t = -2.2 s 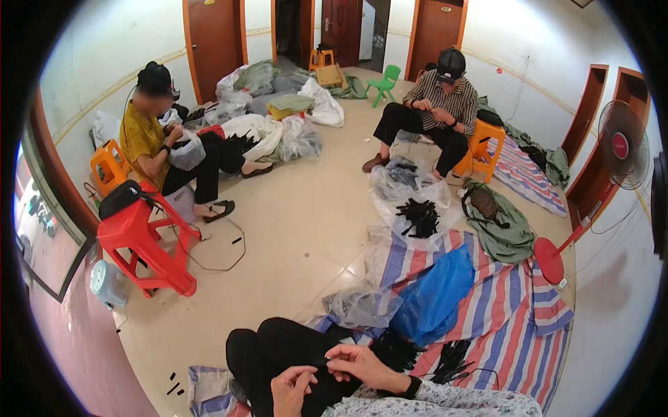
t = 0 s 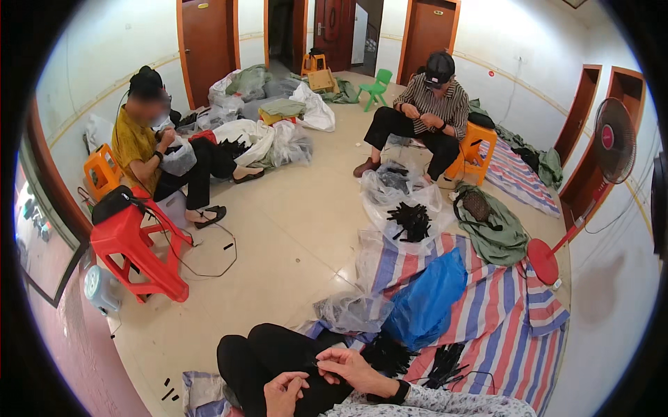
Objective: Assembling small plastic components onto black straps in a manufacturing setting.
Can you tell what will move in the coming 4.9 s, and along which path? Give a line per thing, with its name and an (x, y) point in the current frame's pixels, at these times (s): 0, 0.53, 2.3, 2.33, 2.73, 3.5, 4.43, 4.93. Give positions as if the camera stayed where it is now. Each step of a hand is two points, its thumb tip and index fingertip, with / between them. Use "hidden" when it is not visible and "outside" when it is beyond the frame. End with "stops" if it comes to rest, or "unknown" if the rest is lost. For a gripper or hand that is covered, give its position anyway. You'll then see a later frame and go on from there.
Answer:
black strap with metal buckle: (314, 363) (313, 358) (332, 344) (330, 344) (322, 350) (305, 389) (291, 407) (293, 403)
left hand: (301, 379)/(308, 376) (299, 377)/(305, 374) (302, 370)/(309, 369) (302, 369)/(309, 367) (303, 371)/(312, 370) (301, 390)/(308, 392) unknown
right hand: (320, 363)/(316, 361) (322, 357)/(317, 356) (333, 345)/(329, 345) (334, 344)/(331, 343) (329, 349)/(325, 351) (311, 385)/(306, 385) (297, 405)/(293, 405) (303, 399)/(302, 399)

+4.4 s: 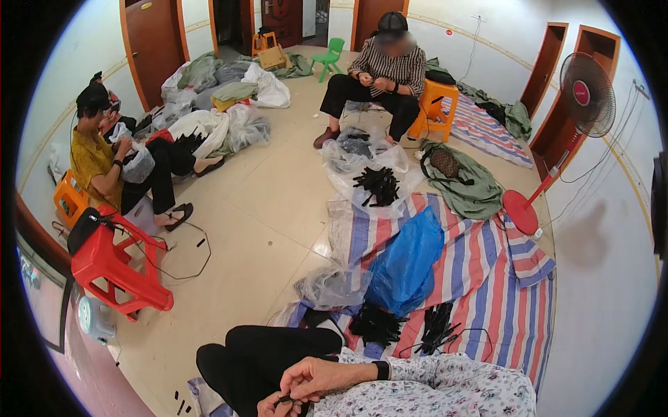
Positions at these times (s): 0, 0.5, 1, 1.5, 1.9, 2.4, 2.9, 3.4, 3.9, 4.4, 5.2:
black strap with metal buckle: (286, 397) (288, 393) (290, 390) (293, 387) (295, 385) (288, 385) (280, 357) (257, 360) stops
right hand: (292, 394)/(288, 394) (295, 387)/(295, 387) (301, 390)/(296, 384) (301, 389)/(300, 384) (301, 389)/(300, 383) (295, 385)/(295, 382) (286, 352)/(280, 351) (263, 352)/(257, 352) (259, 352)/(253, 348) (262, 363)/(255, 359) (261, 354)/(258, 347)

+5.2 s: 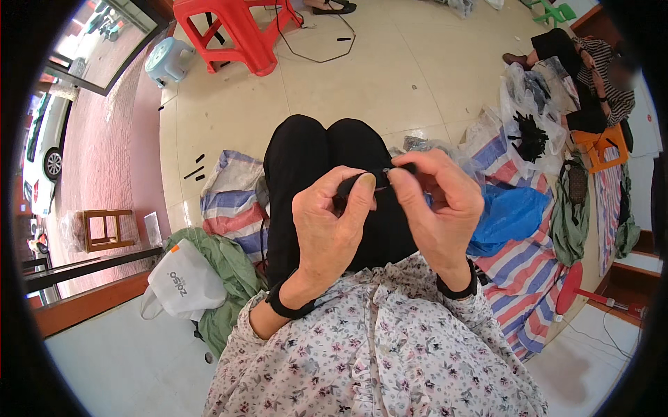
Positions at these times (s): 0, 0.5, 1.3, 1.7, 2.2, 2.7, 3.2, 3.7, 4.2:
black strap with metal buckle: (381, 177) (394, 180) (397, 186) (399, 185) (396, 198) (391, 204) (390, 209) (387, 197) (375, 203)
small dark clip: hidden hidden (344, 204) (344, 201) (348, 206) (347, 212) (346, 217) (343, 207) hidden
left hand: (366, 178)/(372, 183) (381, 188)/(371, 154) (389, 202)/(383, 172) (385, 200)/(382, 180) (385, 211)/(378, 193) (381, 222)/(375, 201) (381, 225)/(377, 204) (376, 214)/(375, 197) (369, 218)/(373, 209)
right hand: (396, 173)/(403, 162) (406, 171)/(404, 172) (412, 167)/(411, 178) (410, 167)/(413, 180) (412, 173)/(411, 188) (410, 178)/(407, 193) (401, 184)/(400, 201) (397, 170)/(399, 188) (380, 186)/(382, 199)

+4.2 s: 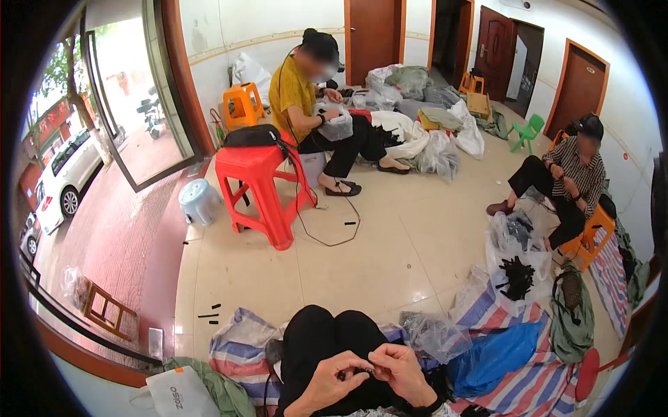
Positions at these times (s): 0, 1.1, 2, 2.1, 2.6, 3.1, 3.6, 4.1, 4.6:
black strap with metal buckle: (371, 366) (357, 371) (348, 360) (350, 360) (352, 367) (352, 369) (352, 374) (352, 369) (352, 365)
left hand: (366, 375)/(369, 369) (359, 375)/(360, 371) (348, 355)/(350, 350) (347, 355)/(351, 351) (346, 358)/(354, 358) (339, 358)/(348, 358) (344, 366)/(340, 367) (344, 363)/(341, 369) (352, 364)/(351, 369)
right hand: (374, 354)/(376, 363) (359, 363)/(357, 372) (349, 369)/(353, 355) (347, 370)/(353, 356) (357, 368)/(357, 359) (360, 372)/(354, 360) (358, 373)/(353, 367) stops

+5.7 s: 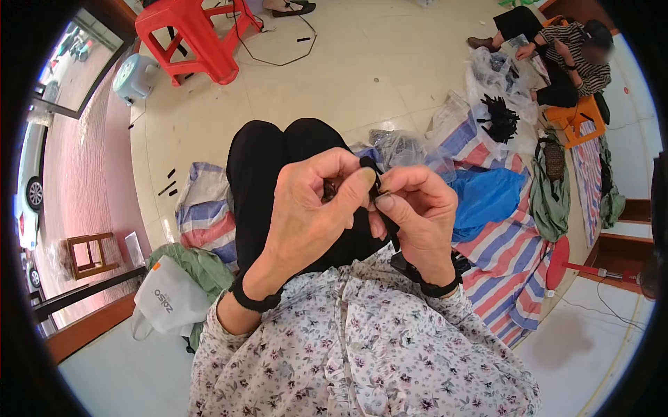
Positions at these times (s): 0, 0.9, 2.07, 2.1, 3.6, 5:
black strap with metal buckle: (375, 186) (379, 211) (377, 222) (375, 218) (363, 207) (353, 206)
small dark clip: (330, 189) (315, 199) (319, 211) (319, 207) (307, 209) hidden
left hand: (367, 174)/(361, 189) (365, 182)/(358, 189) (364, 191)/(356, 210) (365, 190)/(356, 209) (356, 200)/(343, 202) (320, 189)/(329, 204)
right hand: (381, 198)/(384, 185) (386, 220)/(390, 205) (383, 230)/(387, 215) (382, 229)/(387, 214) (362, 224)/(370, 205) (356, 214)/(368, 194)

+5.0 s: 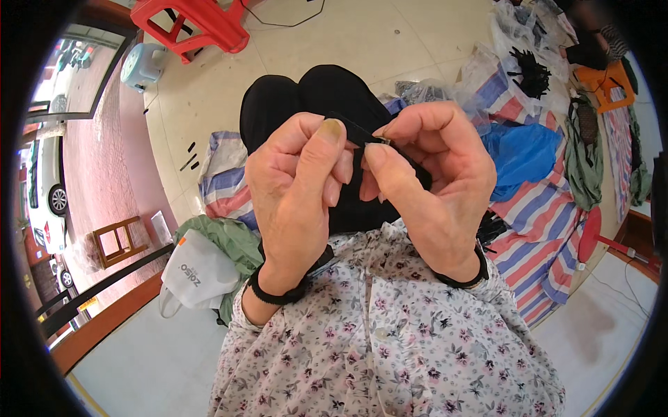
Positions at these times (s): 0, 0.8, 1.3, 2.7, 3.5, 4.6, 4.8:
black strap with metal buckle: (374, 143) (361, 154) (374, 151) (368, 150) (356, 151) (338, 150) (336, 157)
left hand: (330, 123)/(344, 143) (316, 123)/(336, 148) (313, 123)/(336, 133) (345, 119)/(339, 136) (352, 143)/(341, 155) (331, 136)/(316, 147) (328, 138)/(314, 152)
right hand: (377, 154)/(392, 129) (374, 167)/(375, 145) (384, 158)/(384, 139) (380, 158)/(378, 141) (369, 148)/(366, 150) (342, 141)/(342, 144) (342, 149)/(342, 149)

